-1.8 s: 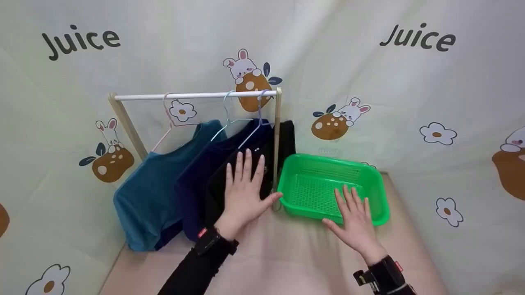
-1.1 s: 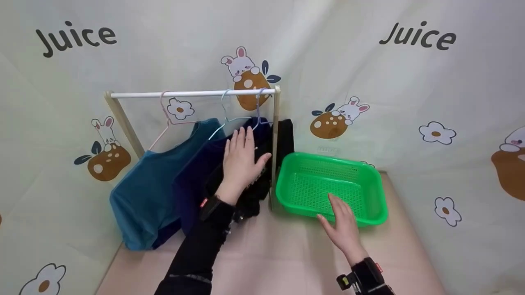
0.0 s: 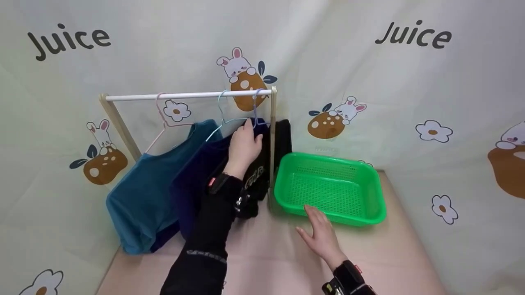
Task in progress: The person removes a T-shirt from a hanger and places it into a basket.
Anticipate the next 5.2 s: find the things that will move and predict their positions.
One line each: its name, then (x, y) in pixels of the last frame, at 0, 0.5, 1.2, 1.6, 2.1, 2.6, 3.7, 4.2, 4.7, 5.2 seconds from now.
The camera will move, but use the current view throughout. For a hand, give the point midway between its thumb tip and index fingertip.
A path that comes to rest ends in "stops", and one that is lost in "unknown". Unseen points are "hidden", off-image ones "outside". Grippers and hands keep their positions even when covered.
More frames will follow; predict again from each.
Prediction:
black printed T-shirt: (258, 172) (252, 165) (244, 183) (239, 195) (233, 200) (229, 199) (253, 213) (261, 213) (270, 214) (265, 228)
periwinkle blue hanger: (256, 125) (239, 120) (229, 146) (226, 164) (217, 180) (212, 177) (243, 179) (238, 179) (235, 182) (255, 189)
left hand: (251, 129) (232, 126) (223, 151) (219, 168) (209, 185) (202, 182) (237, 180) (229, 182) (224, 186) (243, 187)
right hand: (298, 219) (298, 218) (296, 210) (296, 207) (299, 209) (302, 202) (316, 196) (336, 199) (354, 201) (332, 205)

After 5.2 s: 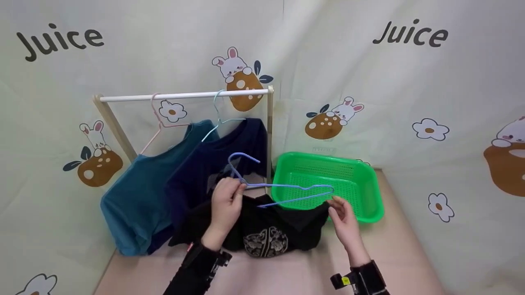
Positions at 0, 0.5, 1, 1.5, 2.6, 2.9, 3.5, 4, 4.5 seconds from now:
periwinkle blue hanger: (252, 189) (272, 200) (278, 205) (291, 204) (304, 210) (299, 209) (269, 181) (235, 162) (202, 155)
left hand: (240, 188) (261, 197) (266, 198) (253, 199) (238, 204) (241, 210) (208, 206) (178, 200) (153, 203)
right hand: (329, 205) (318, 201) (317, 214) (334, 214) (350, 221) (343, 219) (346, 207) (341, 211) (339, 212)

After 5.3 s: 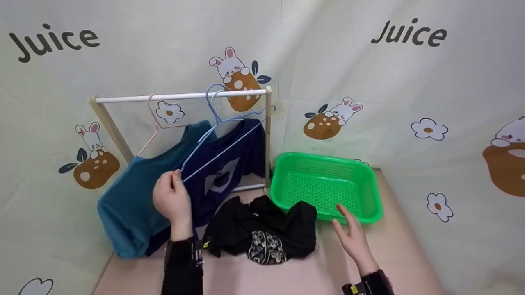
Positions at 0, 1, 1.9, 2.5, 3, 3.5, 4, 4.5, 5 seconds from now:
black printed T-shirt: (261, 230) (261, 230) (261, 230) (263, 229) (263, 229) (266, 228) (284, 202) (332, 174) (348, 182)
periwinkle blue hanger: (221, 135) (245, 136) stops
left hand: (174, 176) (200, 167) (215, 197) (229, 207) (230, 211) (225, 208) (219, 207) (197, 195) (189, 186)
right hand: (333, 214) (297, 222) (266, 241) (267, 252) (278, 246) (291, 220) (314, 191) (362, 164) (370, 165)

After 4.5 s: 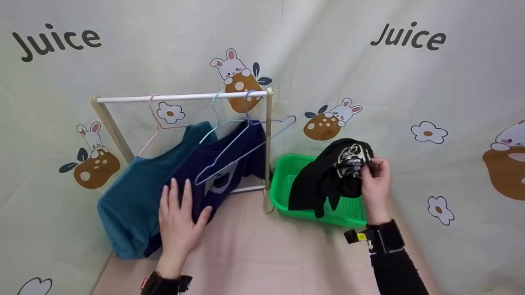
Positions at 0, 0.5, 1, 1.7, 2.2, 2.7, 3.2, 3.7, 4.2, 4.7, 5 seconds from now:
black printed T-shirt: (332, 176) (347, 184) (341, 196) stops
navy T-shirt: (211, 175) (211, 175) (211, 175) (211, 175) (211, 175) (219, 174) (215, 174) (210, 169) (207, 176) (206, 191) (207, 200)
light turquoise hanger: (217, 126) (217, 126) (217, 126) (217, 126) (217, 126) (217, 126) (208, 128) (200, 124) (197, 133) (201, 160) (202, 176)
left hand: (197, 196) (189, 187) (193, 173) (201, 155) (199, 149) (195, 148) (184, 150) (176, 150) (172, 159) (174, 183) (175, 198)
right hand: (362, 167) (369, 167) (363, 177) (346, 196) (335, 205) (325, 207) unknown

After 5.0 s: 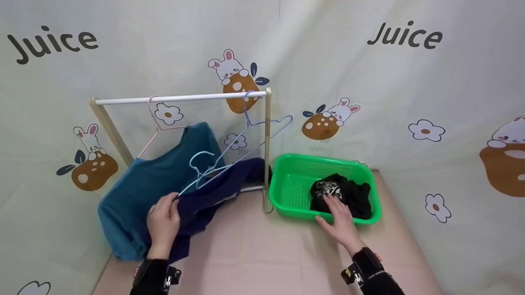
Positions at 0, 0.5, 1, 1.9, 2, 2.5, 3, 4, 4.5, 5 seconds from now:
navy T-shirt: (205, 201) (214, 203) (215, 203) (222, 204) (225, 206) (230, 218) (230, 219) (233, 225) (236, 232) (238, 235)
light turquoise hanger: (201, 177) (212, 201) (216, 212) (227, 212) (230, 211) (235, 209) (236, 209) (241, 212) (254, 214) (264, 214)
left hand: (174, 199) (183, 217) (188, 225) (194, 219) (196, 219) (206, 215) (209, 213) (212, 213) (225, 211) (235, 212)
right hand: (317, 209) (311, 212) (296, 215) (278, 210) (279, 210) (284, 215) (289, 212) (303, 211) (297, 214) (304, 217)

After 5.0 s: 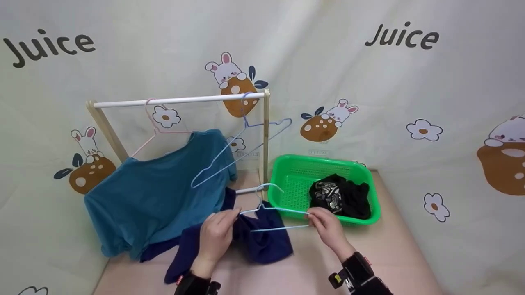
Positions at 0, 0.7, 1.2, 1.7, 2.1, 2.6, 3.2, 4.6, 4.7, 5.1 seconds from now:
light turquoise hanger: (263, 216) (293, 208) (301, 204) (289, 210) (284, 212) (271, 204) (229, 175) (187, 149) (190, 146) (204, 136)
left hand: (235, 214) (221, 215) (219, 211) (230, 215) (223, 223) (209, 218) (168, 209) (137, 198) (140, 192) (153, 175)
right hand: (304, 218) (338, 212) (342, 212) (330, 214) (326, 215) (326, 205) (328, 206) (318, 215) (316, 216) (305, 221)

